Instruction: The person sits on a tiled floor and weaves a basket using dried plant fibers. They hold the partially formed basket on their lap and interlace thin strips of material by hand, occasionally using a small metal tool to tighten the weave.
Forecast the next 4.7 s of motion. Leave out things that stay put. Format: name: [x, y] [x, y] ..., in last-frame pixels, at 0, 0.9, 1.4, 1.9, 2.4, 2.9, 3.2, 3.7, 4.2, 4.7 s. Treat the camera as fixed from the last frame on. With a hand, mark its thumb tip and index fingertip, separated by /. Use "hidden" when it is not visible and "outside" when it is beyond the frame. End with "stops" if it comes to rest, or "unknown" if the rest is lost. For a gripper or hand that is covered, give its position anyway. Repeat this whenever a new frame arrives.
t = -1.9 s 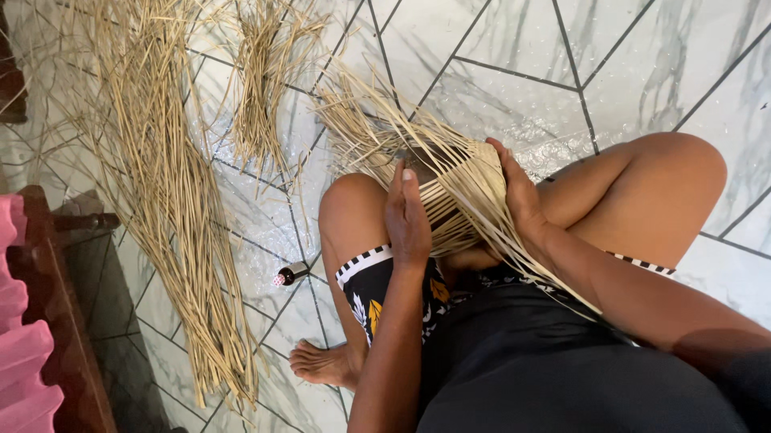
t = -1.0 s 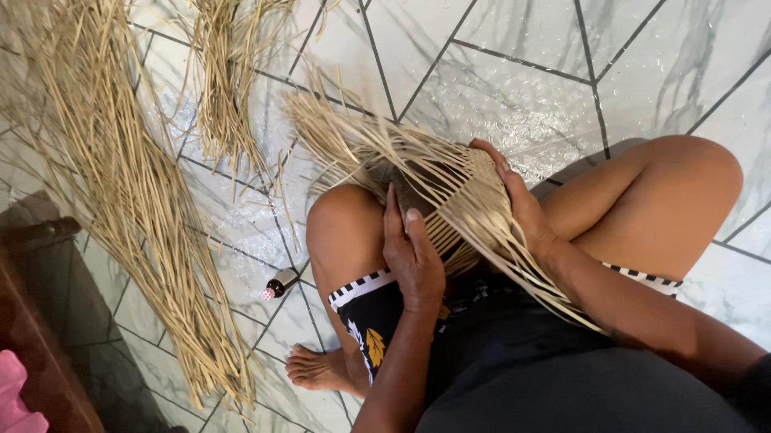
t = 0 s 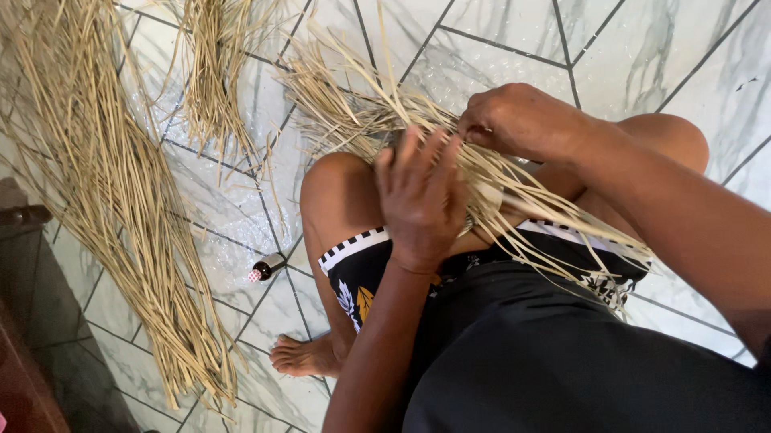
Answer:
partly woven straw basket on a dark mold: [455, 174] [449, 182] [452, 180] [453, 178] [454, 181] [455, 177] [452, 177] [454, 190] [452, 193] [458, 196]
left hand: [459, 168]/[459, 139] [483, 208]/[496, 196] [472, 174]/[487, 149] [486, 197]/[506, 173] [489, 195]/[507, 173] [466, 203]/[473, 180] [394, 193]/[396, 195] [405, 190]/[398, 187] [404, 191]/[393, 189] [392, 189]/[405, 182]
right hand: [473, 141]/[469, 139] [477, 146]/[481, 147] [476, 142]/[475, 140] [465, 144]/[471, 140] [469, 126]/[467, 140] [312, 296]/[327, 293] [385, 189]/[390, 188] [449, 163]/[435, 162] [449, 168]/[437, 160] [440, 155]/[429, 161]

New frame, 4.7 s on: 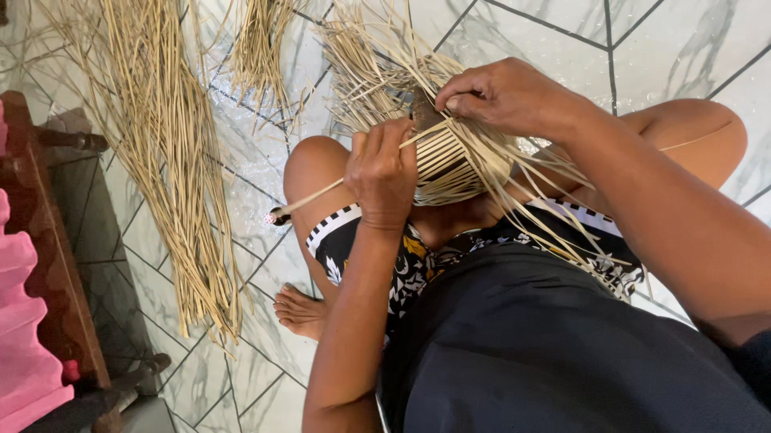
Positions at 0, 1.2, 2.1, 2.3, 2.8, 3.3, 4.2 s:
left hand: [398, 131]/[411, 124] [409, 127]/[379, 121] [367, 158]/[371, 158] [409, 156]/[403, 141] [394, 147]/[397, 150] [395, 134]/[393, 147] [406, 159]/[406, 159]
right hand: [448, 102]/[438, 111] [456, 116]/[441, 111] [453, 114]/[441, 110] [456, 113]/[445, 113] [459, 112]/[441, 110] [441, 128]/[410, 128] [430, 113]/[427, 122]

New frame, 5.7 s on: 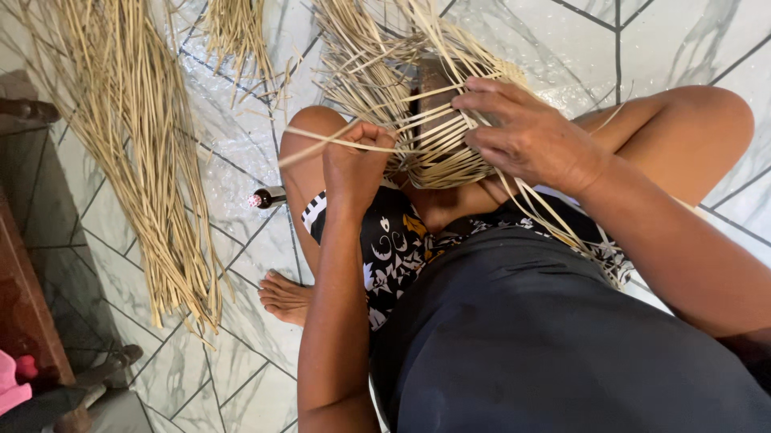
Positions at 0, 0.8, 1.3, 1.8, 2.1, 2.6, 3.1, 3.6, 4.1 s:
partly woven straw basket on a dark mold: [464, 126] [472, 117] [475, 115] [469, 117] [469, 119] [476, 117] [481, 102] [484, 120] [461, 119]
left hand: [388, 135]/[393, 143] [405, 100]/[390, 78] [405, 109]/[402, 128] [392, 115]/[382, 99] [398, 109]/[397, 115] [409, 109]/[415, 106] [418, 87]/[413, 86] [417, 108]/[413, 99] [389, 125]/[395, 137]
right hand: [477, 152]/[470, 141] [472, 168]/[470, 157] [476, 155]/[476, 148] [557, 43]/[532, 44] [547, 58]/[517, 60] [545, 55]/[512, 51] [540, 52]/[514, 32] [540, 80]/[516, 57] [556, 37]/[538, 26]

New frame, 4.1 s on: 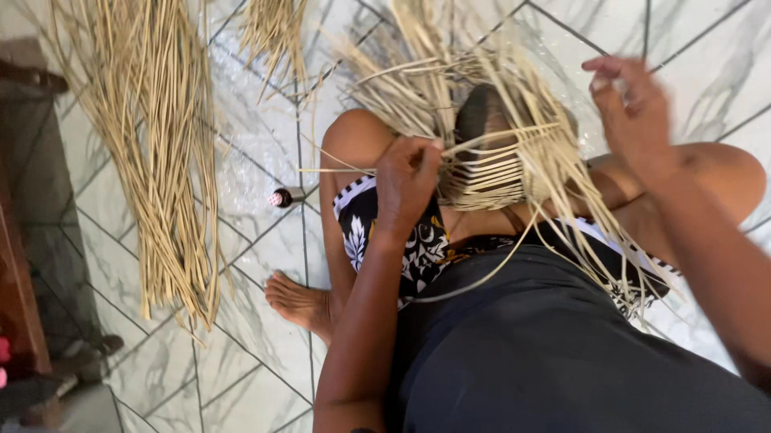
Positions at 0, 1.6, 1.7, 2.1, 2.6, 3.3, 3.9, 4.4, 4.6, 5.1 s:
partly woven straw basket on a dark mold: [508, 147] [512, 140] [511, 142] [523, 150] [518, 149] [492, 142] [502, 140] [503, 140] [501, 138] [498, 146]
left hand: [437, 143]/[439, 156] [448, 159]/[457, 128] [445, 156]/[456, 135] [432, 160]/[442, 144] [477, 155]/[470, 147] [447, 161]/[449, 157] [437, 176]/[441, 168] [439, 180]/[443, 170] [446, 169]/[445, 181] [461, 159]/[458, 167]

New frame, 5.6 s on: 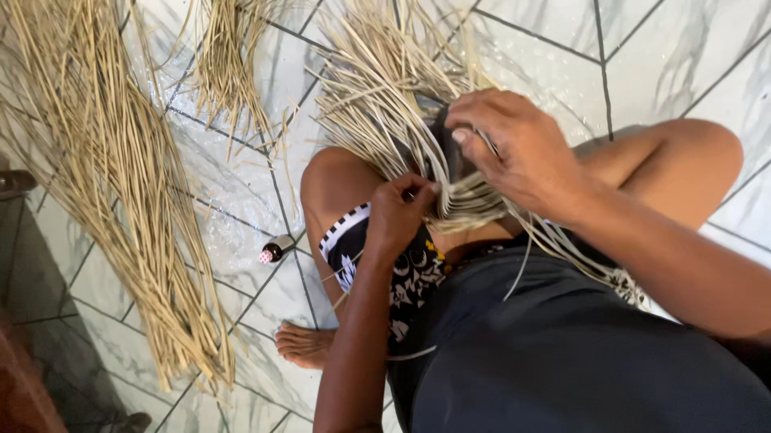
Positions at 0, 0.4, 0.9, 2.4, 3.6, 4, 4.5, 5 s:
partly woven straw basket on a dark mold: [479, 162] [492, 170] [489, 170] [499, 168] [502, 157] [501, 168] stops
left hand: [436, 184]/[436, 194] [437, 183]/[435, 186] [404, 178]/[400, 185] [463, 162]/[437, 133] [495, 163]/[442, 119] [506, 157]/[443, 110] [517, 158]/[442, 109] [520, 157]/[443, 103]
right hand: [463, 135]/[450, 124] [480, 149]/[470, 129] [446, 181]/[438, 126] [545, 186]/[544, 127] [575, 76]/[551, 38] [522, 102]/[521, 77] [571, 266]/[574, 275] [570, 193]/[564, 183]

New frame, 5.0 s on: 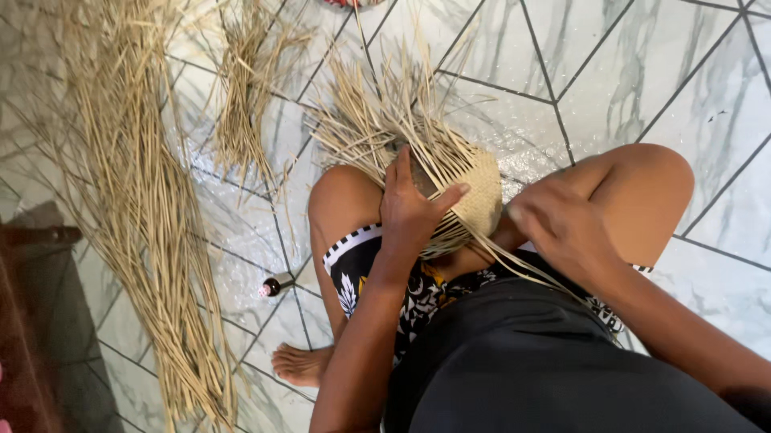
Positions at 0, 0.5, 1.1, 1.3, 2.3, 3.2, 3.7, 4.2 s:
left hand: [465, 181]/[402, 143] [408, 194]/[407, 192] [409, 207]/[408, 205] [411, 209]/[408, 206] [384, 208]/[383, 204] [327, 251]/[328, 250] [442, 158]/[407, 181] [472, 179]/[442, 163]
right hand: [513, 210]/[509, 203] [473, 195]/[468, 189] [454, 199]/[437, 194] [452, 200]/[435, 195] [419, 237]/[408, 207] [427, 234]/[409, 209] [583, 191]/[569, 164] [605, 177]/[594, 165]

